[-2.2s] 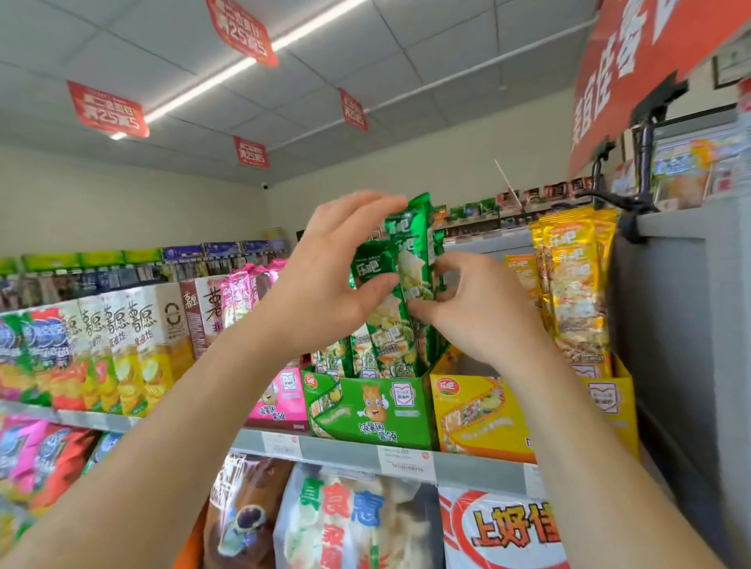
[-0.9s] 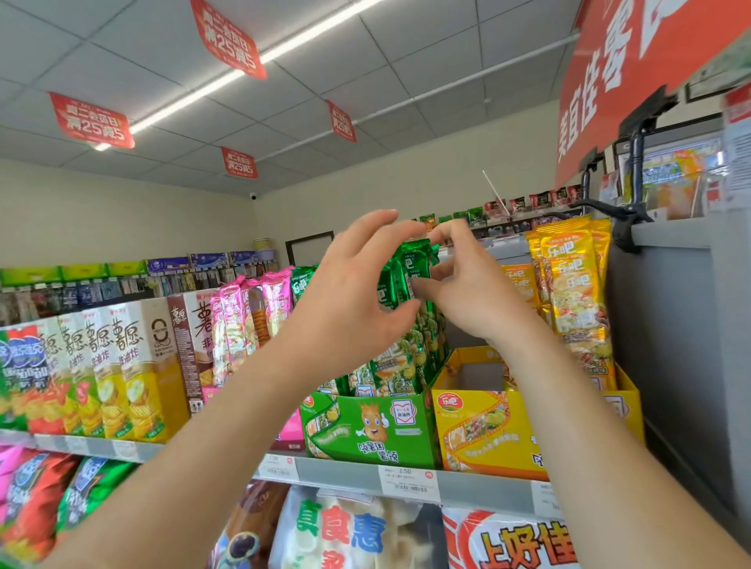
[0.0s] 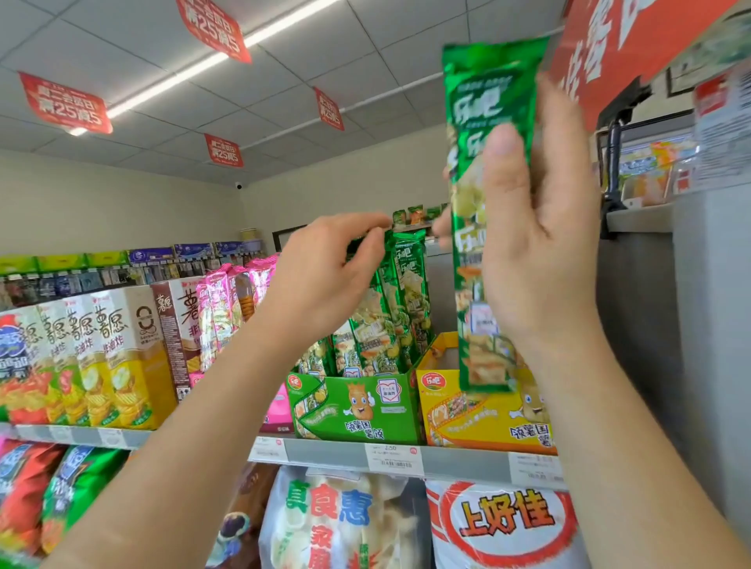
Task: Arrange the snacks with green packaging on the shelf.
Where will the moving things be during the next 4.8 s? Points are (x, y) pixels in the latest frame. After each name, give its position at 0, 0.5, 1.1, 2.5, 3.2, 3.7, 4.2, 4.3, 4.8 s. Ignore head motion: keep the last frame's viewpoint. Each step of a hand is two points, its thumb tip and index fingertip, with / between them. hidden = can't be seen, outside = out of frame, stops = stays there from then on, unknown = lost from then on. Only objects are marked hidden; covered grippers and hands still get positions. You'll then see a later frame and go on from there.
long green snack packet: (487, 217) (419, 491) outside outside outside outside outside (228, 548) (256, 527)
left hand: (378, 222)/(394, 214) (371, 335)/(385, 356) (232, 459)/(236, 435) (176, 487)/(177, 499) (263, 566)/(278, 515) (204, 491)/(237, 482) (247, 543)/(243, 535) (233, 515)/(228, 519) outside
right hand: (498, 129)/(508, 67) (386, 395)/(385, 361) outside/(287, 530) outside outside outside outside outside outside

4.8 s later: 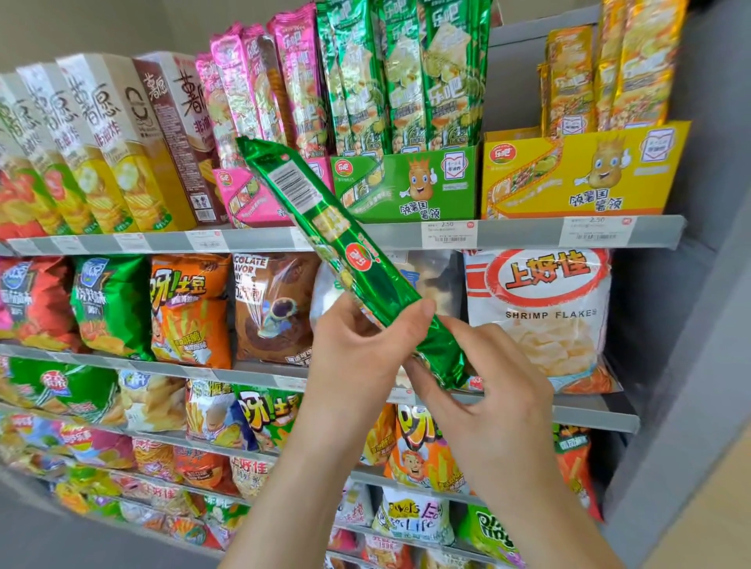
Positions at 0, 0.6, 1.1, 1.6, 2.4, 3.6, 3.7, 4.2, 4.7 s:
long green snack packet: (356, 260) (459, 241) (456, 256) (429, 244) (460, 221) outside outside outside (472, 70)
left hand: (430, 301)/(426, 304) (453, 368)/(420, 295) (413, 386)/(415, 337) (417, 379)/(428, 389) (462, 166)/(402, 81) outside outside outside outside
right hand: (405, 355)/(424, 314) (448, 265)/(458, 232) (468, 255)/(470, 220) (404, 306)/(414, 262) (487, 285)/(486, 215) outside outside outside (477, 80)/(468, 86)

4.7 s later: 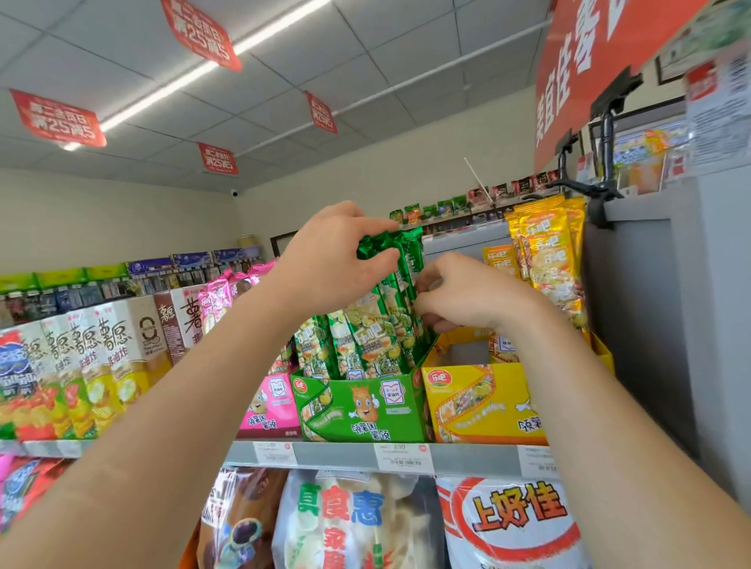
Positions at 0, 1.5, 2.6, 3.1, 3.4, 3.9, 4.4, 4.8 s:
long green snack packet: hidden (502, 386) (507, 566) outside (484, 567) (463, 556) (470, 550) (402, 516)
left hand: (395, 242)/(402, 215) (362, 219)/(386, 215) (405, 468)/(411, 474) (384, 456)/(405, 487) (417, 463)/(388, 446) (460, 505)/(434, 474) (493, 539)/(455, 493) (408, 486)/(385, 463)
right hand: (414, 303)/(411, 304) (493, 280)/(460, 282) outside/(471, 531) outside/(487, 568) outside outside/(463, 557) outside/(483, 566) outside

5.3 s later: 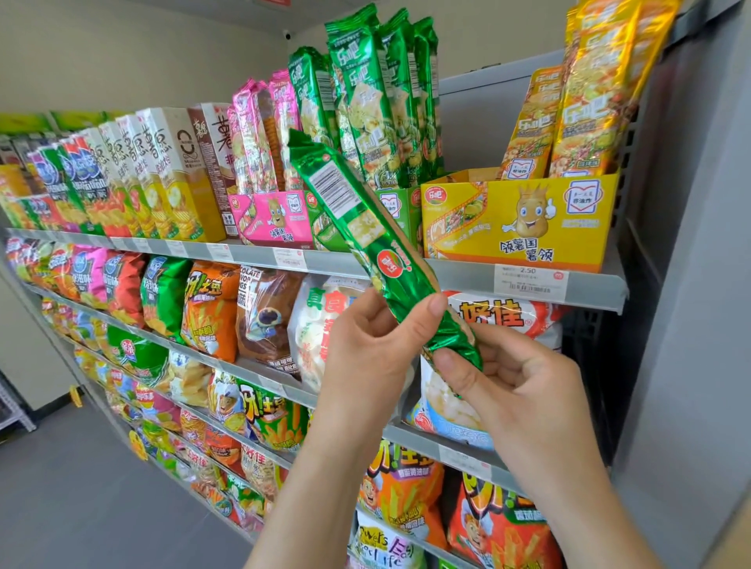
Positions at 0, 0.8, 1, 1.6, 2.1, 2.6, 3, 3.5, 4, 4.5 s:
long green snack packet: (385, 252) (484, 238) (497, 234) (486, 226) (511, 190) (539, 65) outside outside (451, 22) (433, 94)
left hand: (442, 307)/(437, 293) (475, 353)/(446, 328) (476, 370)/(448, 343) (421, 358)/(433, 352) (422, 331)/(448, 326) (478, 275)/(441, 274) (394, 248)/(395, 257) outside (416, 62)/(443, 9) (371, 109)/(426, 9)
right hand: (441, 360)/(440, 333) (437, 299)/(445, 271) (467, 259)/(469, 247) (447, 265)/(468, 199) (468, 227)/(515, 147) (538, 130)/(536, 75) outside outside outside outside/(458, 33)

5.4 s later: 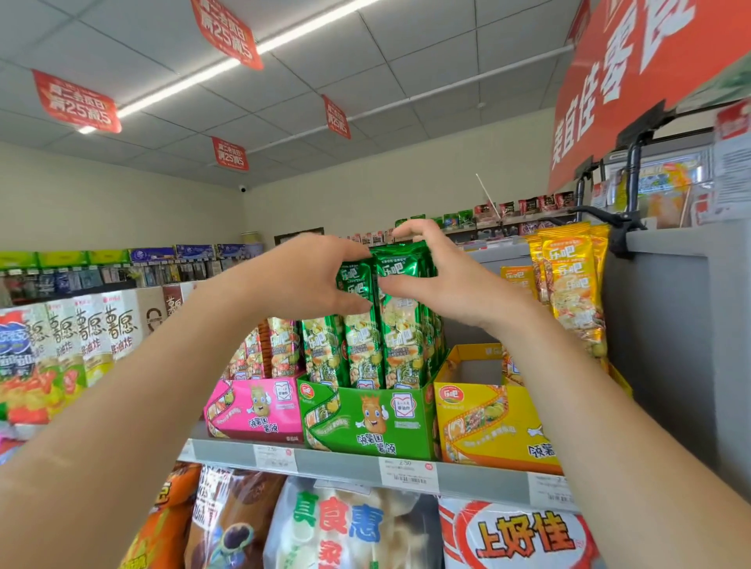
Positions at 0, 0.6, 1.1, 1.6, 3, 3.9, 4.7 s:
long green snack packet: (360, 323) (352, 323) (246, 258) (249, 533) outside outside outside
left hand: (372, 301)/(377, 242) (358, 301)/(357, 265) (197, 181)/(177, 180) (192, 403)/(167, 456) (114, 522)/(136, 519) (122, 520)/(137, 499) outside/(217, 558)
right hand: (375, 277)/(387, 237) (393, 278)/(394, 242) (387, 296)/(384, 238) outside/(233, 514) outside outside outside

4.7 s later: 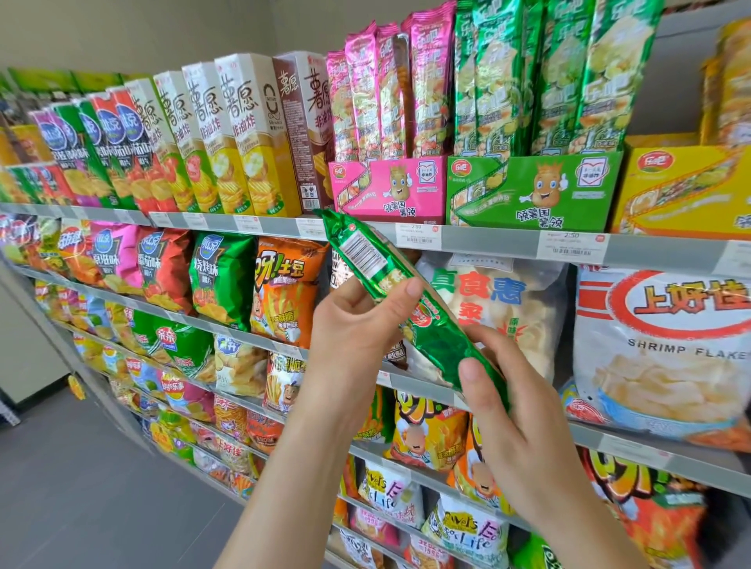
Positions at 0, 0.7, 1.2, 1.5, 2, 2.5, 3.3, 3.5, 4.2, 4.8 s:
long green snack packet: (417, 307) (402, 263) (475, 247) (512, 232) (508, 247) (526, 242) (479, 233) (494, 229) (465, 246) (435, 287)
left hand: (423, 288)/(418, 281) (453, 307)/(448, 294) (473, 333)/(461, 317) (485, 347)/(455, 314) (479, 373)/(443, 344) (493, 386)/(461, 323) (452, 385)/(445, 380) (449, 366)/(456, 366) (473, 368)/(457, 390) (417, 241)/(409, 224)
right hand: (465, 364)/(447, 338) (459, 362)/(453, 328) (444, 300)/(447, 272) (497, 250)/(492, 244) (514, 245)/(502, 239) (492, 286)/(500, 241) (451, 339)/(493, 228) (461, 330)/(487, 255) (478, 308)/(473, 275) (464, 355)/(466, 284)

